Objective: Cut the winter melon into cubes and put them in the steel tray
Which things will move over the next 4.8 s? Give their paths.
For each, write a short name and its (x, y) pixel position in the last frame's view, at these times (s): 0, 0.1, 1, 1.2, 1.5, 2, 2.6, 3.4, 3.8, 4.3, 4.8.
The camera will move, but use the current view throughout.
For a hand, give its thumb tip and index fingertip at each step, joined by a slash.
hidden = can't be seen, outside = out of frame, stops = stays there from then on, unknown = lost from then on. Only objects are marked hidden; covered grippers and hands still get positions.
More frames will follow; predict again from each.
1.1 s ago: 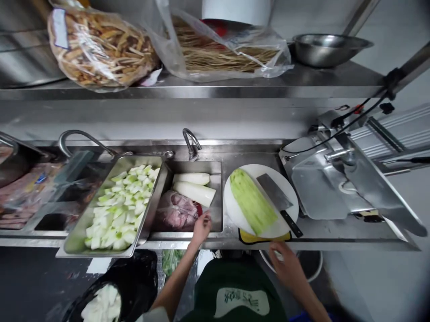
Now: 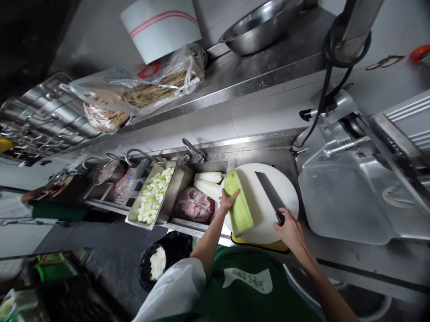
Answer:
peeled green winter melon piece: (239, 204) (241, 205) (245, 204) (241, 205) (236, 201) (229, 195) (230, 197) (233, 202) (234, 201) (228, 200) (226, 197)
steel cleaver with black handle: (272, 197) (279, 199) (265, 186) (255, 184) (253, 185) (247, 173) (251, 185) (265, 217) (261, 198) (252, 194) (244, 175)
left hand: (239, 192)/(223, 190) (245, 192)/(225, 188) (242, 190)/(230, 182) (241, 187)/(232, 180) (242, 187)/(232, 180) (243, 186)/(234, 179) (242, 187)/(233, 180) stops
right hand: (280, 223)/(280, 211) (283, 221)/(283, 212) (270, 194)/(272, 194) (257, 190)/(258, 189) (256, 191)/(256, 189) (249, 180)/(250, 181) (253, 194)/(255, 195) (273, 232)/(276, 235) (265, 211)/(270, 214) (255, 203)/(258, 205) (243, 180)/(246, 181)

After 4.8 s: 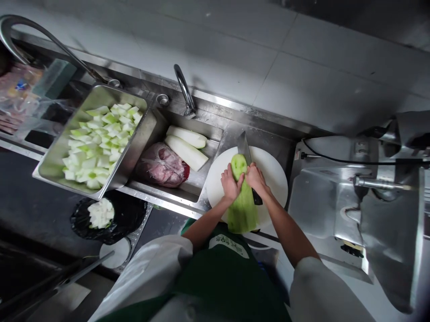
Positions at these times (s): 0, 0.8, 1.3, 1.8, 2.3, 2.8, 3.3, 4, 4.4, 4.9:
steel cleaver with black handle: (247, 159) (252, 179) (251, 187) (252, 205) (256, 207) (251, 187) (258, 186) (250, 158) (253, 169) (252, 179)
left hand: (242, 173)/(229, 162) (242, 172)/(232, 162) (242, 172)/(233, 162) (242, 173)/(233, 163) (240, 178)/(236, 173) (238, 178)/(236, 170) (244, 180)/(239, 168) stops
right hand: (248, 167)/(248, 167) (253, 190)/(253, 189) (250, 200)/(250, 200) (252, 222)/(253, 222) (258, 218)/(258, 219) (253, 202)/(253, 203) (260, 198)/(261, 200) (250, 169)/(251, 170) (254, 179)/(254, 179) (250, 191)/(250, 192)

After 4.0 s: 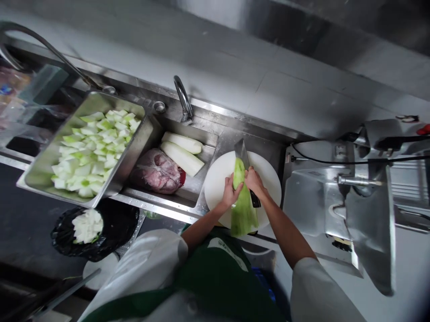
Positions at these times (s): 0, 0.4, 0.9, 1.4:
steel cleaver with black handle: (247, 163) (250, 173) (249, 183) (256, 213)
right hand: (247, 174)/(248, 174) (251, 183)/(251, 182) (248, 195)/(247, 195) (259, 220)/(259, 221)

